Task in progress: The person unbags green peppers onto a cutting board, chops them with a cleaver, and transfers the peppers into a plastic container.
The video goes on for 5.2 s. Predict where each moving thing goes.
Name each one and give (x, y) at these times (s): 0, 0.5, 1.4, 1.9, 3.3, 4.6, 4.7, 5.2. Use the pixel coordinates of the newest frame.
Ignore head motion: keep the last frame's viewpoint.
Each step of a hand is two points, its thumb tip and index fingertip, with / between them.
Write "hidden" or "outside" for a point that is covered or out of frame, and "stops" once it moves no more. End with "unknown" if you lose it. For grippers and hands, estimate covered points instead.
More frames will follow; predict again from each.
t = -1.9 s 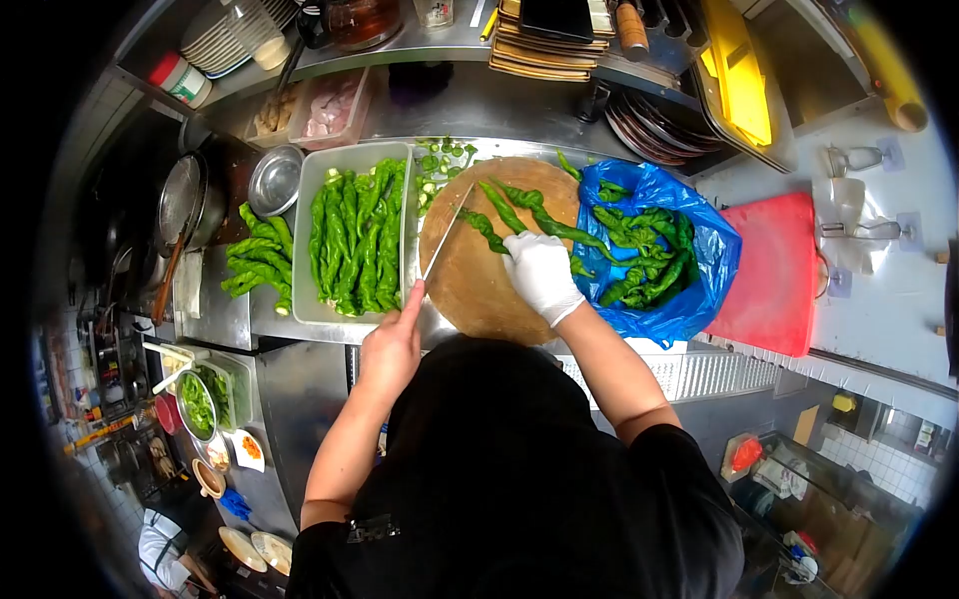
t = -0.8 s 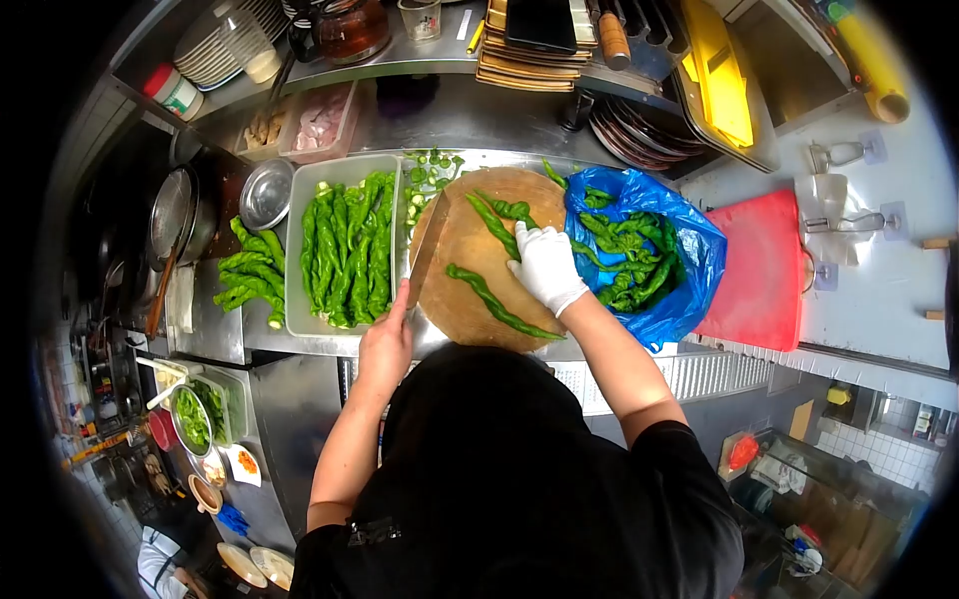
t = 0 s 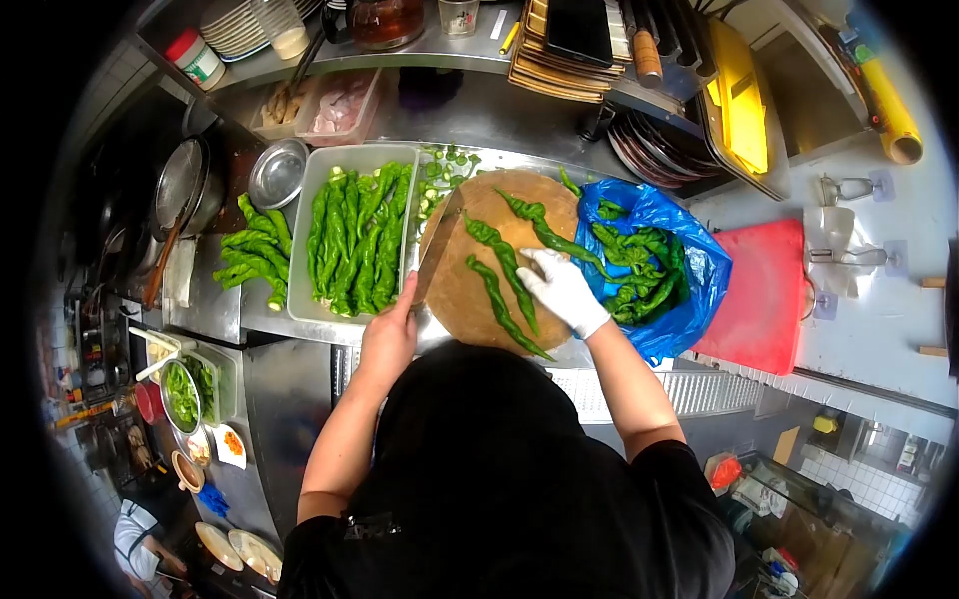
steel cleaver: (439, 243) (455, 234) (455, 221) (466, 226) (236, 357) (457, 221) (449, 211) (470, 244)
twisted green pepper: (548, 237) (548, 237) (539, 251) (531, 251) hidden hidden hidden hidden
left hand: (410, 319)/(413, 274) (412, 324)/(423, 279) (418, 309)/(427, 264) (419, 304)/(436, 261) (278, 411)/(243, 400) (421, 277)/(429, 234) (412, 278)/(420, 234) (430, 310)/(437, 264)
right hand: (525, 274)/(523, 254) (519, 281)/(525, 252) (551, 259)/(537, 241) (546, 255)/(533, 239) (331, 269)/(295, 270) (645, 331)/(651, 331) (645, 320)/(653, 321) (606, 241)/(611, 202)

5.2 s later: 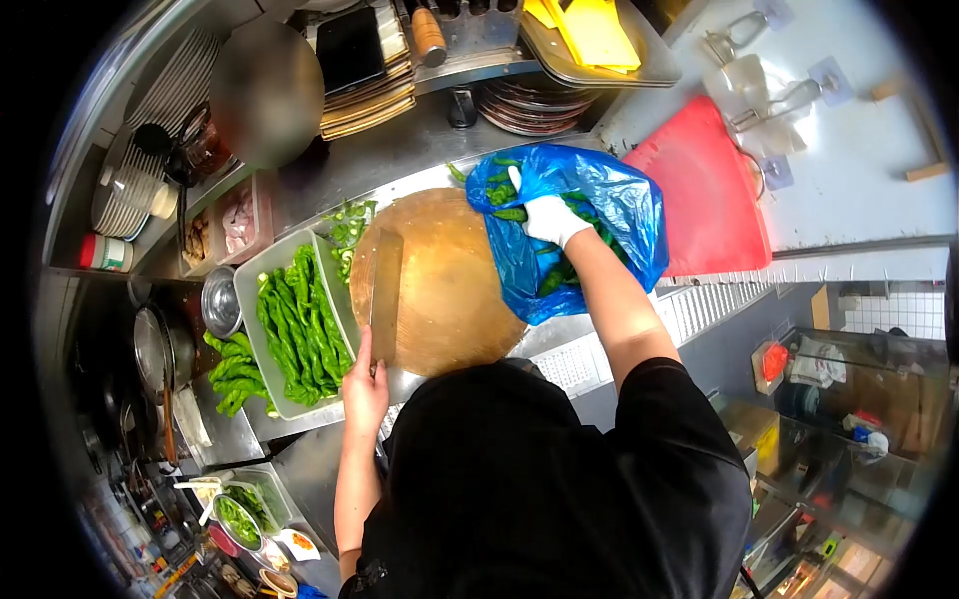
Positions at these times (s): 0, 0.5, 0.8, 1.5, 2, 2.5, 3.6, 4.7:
thick crinkled green pepper: hidden hidden hidden hidden hidden hidden (453, 231) (453, 282)
thin twisted green pepper: hidden hidden hidden hidden hidden hidden (453, 192) (445, 262)
right hand: (521, 216)/(507, 177) (486, 211)/(495, 168) (488, 199)/(478, 176) (549, 222)/(533, 200) (533, 218)/(564, 216) (525, 270)/(537, 244) (532, 265)/(525, 257) (507, 209)/(513, 215)

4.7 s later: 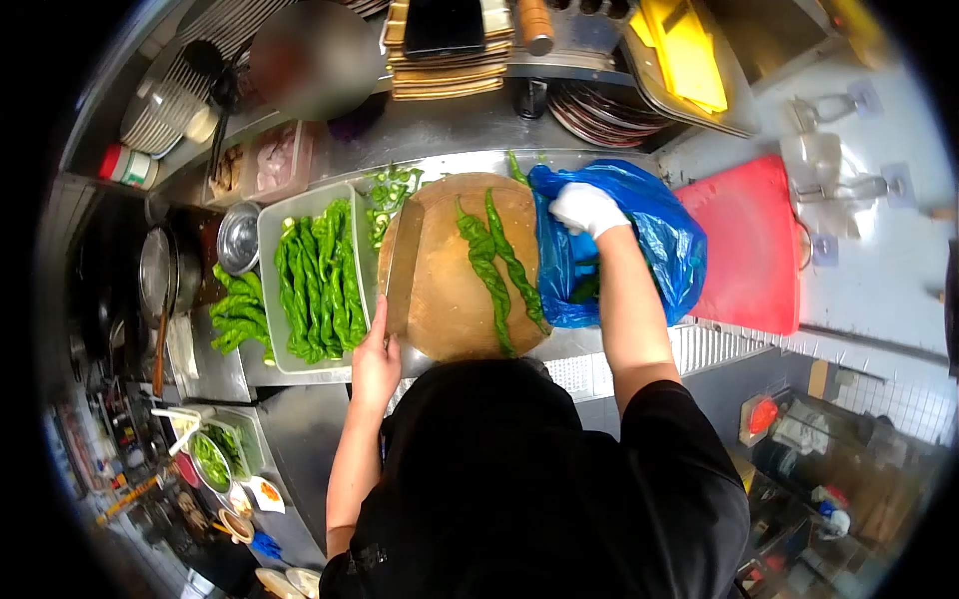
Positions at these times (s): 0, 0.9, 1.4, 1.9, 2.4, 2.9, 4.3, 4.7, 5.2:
steel cleaver: (403, 265) (403, 265) (401, 269) (399, 266) (399, 250) (418, 239) (383, 260) (387, 219) (389, 245)
thick crinkled green pepper: (487, 273) (487, 273) (487, 273) (487, 273) (473, 264) (491, 252) (453, 310) stops
thin twisted green pepper: (508, 256) (508, 256) (508, 256) (508, 256) (508, 256) (508, 256) (456, 244) (463, 245) (442, 283)
curved green pepper: hidden (586, 197) (695, 226) (482, 258) (479, 266) stops
left hand: (391, 341)/(380, 294) (393, 340)/(379, 294) (391, 340)/(378, 294) (395, 341)/(379, 294) (381, 346)/(382, 302) (387, 334)/(394, 290) (384, 337)/(368, 294) (380, 323)/(371, 279) (378, 332)/(373, 287)
right hand: (559, 213)/(562, 220) (593, 209)/(594, 192) (724, 220)/(709, 191) (524, 284)/(530, 269) (487, 279)/(472, 258) (504, 257)/(493, 248) (483, 237)/(481, 221) (499, 233)/(495, 225) (485, 298)/(482, 308)

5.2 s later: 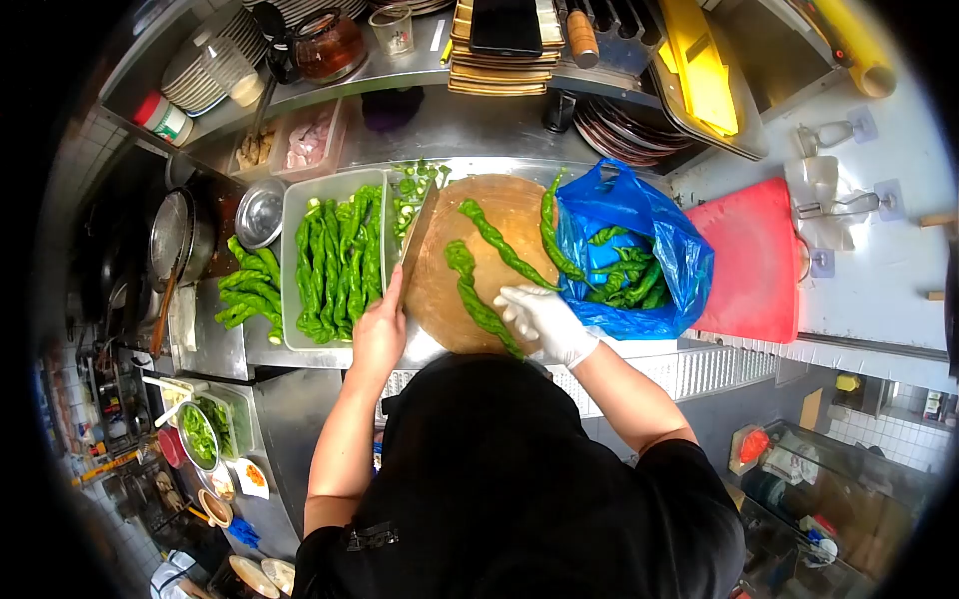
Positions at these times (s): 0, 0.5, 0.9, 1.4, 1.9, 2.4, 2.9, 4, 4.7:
steel cleaver: (420, 229) (418, 242) (418, 239) (431, 196) (417, 223) (388, 241) (295, 270) (237, 358) (246, 324)
thin twisted green pepper: (505, 250) (505, 250) (505, 250) (505, 250) (505, 250) (466, 258) (420, 265) hidden hidden
curved green pepper: (548, 229) (518, 208) (499, 219) (481, 216) (491, 227) (472, 236) (441, 256) hidden hidden
left hand: (398, 313)/(400, 266) (400, 321)/(398, 275) (400, 320)/(398, 275) (404, 296)/(407, 248) (400, 304)/(396, 256) (385, 326)/(369, 282) (321, 349)/(285, 318) (280, 411)/(243, 400) (282, 391)/(248, 373)
right hand: (508, 286)/(503, 298) (551, 221)/(546, 210) (503, 248)/(519, 219) (494, 236)/(496, 217) (517, 252)/(516, 242) (503, 264)/(513, 220) (478, 301)/(475, 246) (317, 267)/(330, 225) (305, 267)/(319, 228)

